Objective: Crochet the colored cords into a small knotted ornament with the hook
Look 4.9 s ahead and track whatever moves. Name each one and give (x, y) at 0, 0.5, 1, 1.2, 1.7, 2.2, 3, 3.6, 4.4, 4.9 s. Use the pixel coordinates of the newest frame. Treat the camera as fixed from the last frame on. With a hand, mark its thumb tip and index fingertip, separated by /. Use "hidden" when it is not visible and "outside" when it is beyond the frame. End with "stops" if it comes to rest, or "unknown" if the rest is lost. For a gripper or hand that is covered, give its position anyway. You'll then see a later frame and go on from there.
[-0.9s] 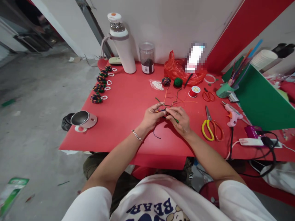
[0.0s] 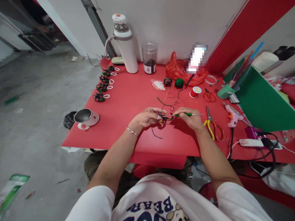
green-handled crochet hook: (184, 115) (179, 115) (175, 105) (175, 105) (175, 105) (178, 110) (182, 111) (181, 111) stops
multicolored crocheted cord piece: (163, 120) (167, 114) (167, 114) (170, 109) (174, 113) (170, 113) (170, 113) (170, 112) (168, 109) (168, 113)
left hand: (161, 119)/(165, 114) (169, 111)/(168, 109) (163, 106)/(161, 105) (163, 104)/(160, 105) (164, 105)/(161, 105) (167, 110)/(166, 109) (165, 109)/(164, 103) (165, 110)/(164, 102) (165, 111)/(165, 103) (165, 114)/(166, 108)
right hand: (178, 114)/(174, 115) (170, 113)/(167, 112) (168, 113)/(167, 113) (181, 110)/(176, 107) (194, 108)/(192, 100) (170, 104)/(170, 112) (173, 104)/(171, 112) (174, 104)/(171, 112) (173, 108)/(170, 105) (172, 109)/(171, 109)

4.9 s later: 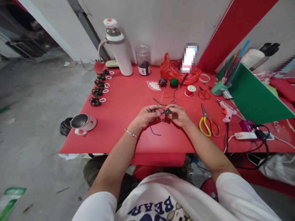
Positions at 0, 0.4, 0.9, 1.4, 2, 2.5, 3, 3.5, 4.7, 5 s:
left hand: (162, 114)/(162, 108) (160, 114)/(161, 107) (160, 114)/(161, 108) (161, 114)/(162, 106) (162, 110)/(160, 109) (162, 111)/(160, 110) (161, 108)/(159, 107) (162, 112)/(160, 103) (160, 107)/(156, 109) (159, 106)/(157, 108)
right hand: (169, 109)/(167, 108) (169, 110)/(167, 109) (168, 109)/(166, 107) (168, 109)/(167, 106) (165, 111)/(164, 107) (164, 114)/(162, 108) (165, 109)/(162, 111) (167, 107)/(164, 109) stops

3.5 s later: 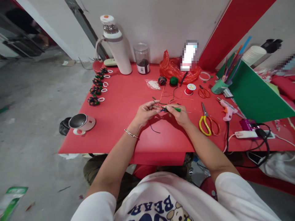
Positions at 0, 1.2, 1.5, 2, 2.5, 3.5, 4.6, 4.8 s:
green-handled crochet hook: (175, 109) (174, 108) (175, 109) (175, 108) (176, 109) (180, 105) stops
multicolored crocheted cord piece: (164, 110) (163, 109) (164, 110) (163, 111) (165, 110) (171, 111) stops
left hand: (161, 111)/(160, 102) (159, 106)/(155, 108) (158, 105)/(156, 107) (154, 108)/(150, 109) (155, 103)/(157, 104) (109, 157)/(111, 164) (140, 100)/(152, 100) (131, 103)/(148, 96)
right hand: (166, 106)/(164, 108) (166, 105)/(163, 106) (167, 107)/(163, 107) (168, 105)/(164, 107) (168, 105)/(165, 107) (171, 103)/(170, 107) stops

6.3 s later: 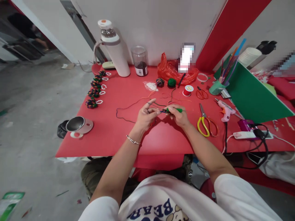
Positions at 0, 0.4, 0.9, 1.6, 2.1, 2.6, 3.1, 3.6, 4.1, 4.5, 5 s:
left hand: (162, 112)/(156, 99) (162, 111)/(156, 100) (161, 113)/(158, 103) (161, 114)/(159, 104) (161, 114)/(159, 104) (160, 115)/(159, 105) (161, 116)/(159, 104) (163, 114)/(156, 100) stops
right hand: (168, 107)/(164, 109) (165, 108)/(162, 105) (169, 102)/(166, 108) (168, 104)/(167, 108) (168, 106)/(167, 110) (169, 105)/(167, 110) (169, 104)/(166, 109) (168, 105)/(164, 109) (162, 114)/(162, 110) stops

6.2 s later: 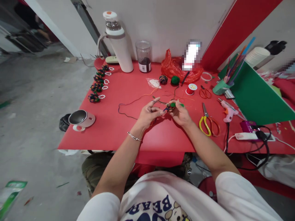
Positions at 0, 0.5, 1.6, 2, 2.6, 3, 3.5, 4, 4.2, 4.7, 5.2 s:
green-handled crochet hook: (177, 106) (178, 106) (179, 107) (174, 112) (174, 113) (174, 113) (177, 108) (173, 115) (176, 114) (173, 115) (170, 115)
multicolored crocheted cord piece: (168, 109) (168, 110) (167, 111) (163, 110) (161, 110) stops
left hand: (165, 112)/(160, 98) (164, 112)/(161, 100) (161, 111)/(159, 101) (160, 108)/(156, 99) (159, 109)/(158, 103) (158, 110)/(156, 104) (160, 110)/(159, 103) (161, 108)/(158, 102) (161, 108)/(158, 101) (162, 108)/(158, 100) (163, 109)/(159, 102)
right hand: (175, 100)/(169, 103) (175, 101)/(170, 105) (172, 104)/(168, 108) (166, 111)/(163, 110) (166, 114)/(161, 111) (166, 114)/(162, 112) (174, 104)/(166, 108) (164, 113)/(163, 111) (166, 110)/(163, 110) (164, 113)/(161, 112) (163, 112)/(160, 109)

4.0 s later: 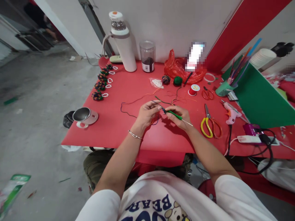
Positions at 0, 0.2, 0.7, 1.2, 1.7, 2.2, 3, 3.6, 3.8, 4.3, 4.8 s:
green-handled crochet hook: (175, 115) (177, 114) (174, 115) (172, 115) (176, 113) (179, 111) (174, 114) (180, 111) (180, 110) (181, 111) (179, 110)
left hand: (163, 107)/(160, 102) (163, 108)/(160, 101) (164, 108)/(160, 100) (165, 109)/(161, 102) (163, 111)/(162, 103) (159, 111)/(161, 104) (165, 108)/(162, 100) (160, 113)/(163, 106) (159, 113)/(163, 106) (156, 114)/(163, 108) (166, 112)/(166, 105)
right hand: (166, 113)/(164, 111) (168, 110)/(165, 110) (166, 112)/(163, 111) (165, 112)/(162, 109) (167, 114)/(163, 109) (170, 112)/(166, 109) (166, 112)/(163, 107) (171, 112)/(167, 109) (172, 112)/(167, 109) (174, 112)/(169, 112) (172, 108)/(165, 108)

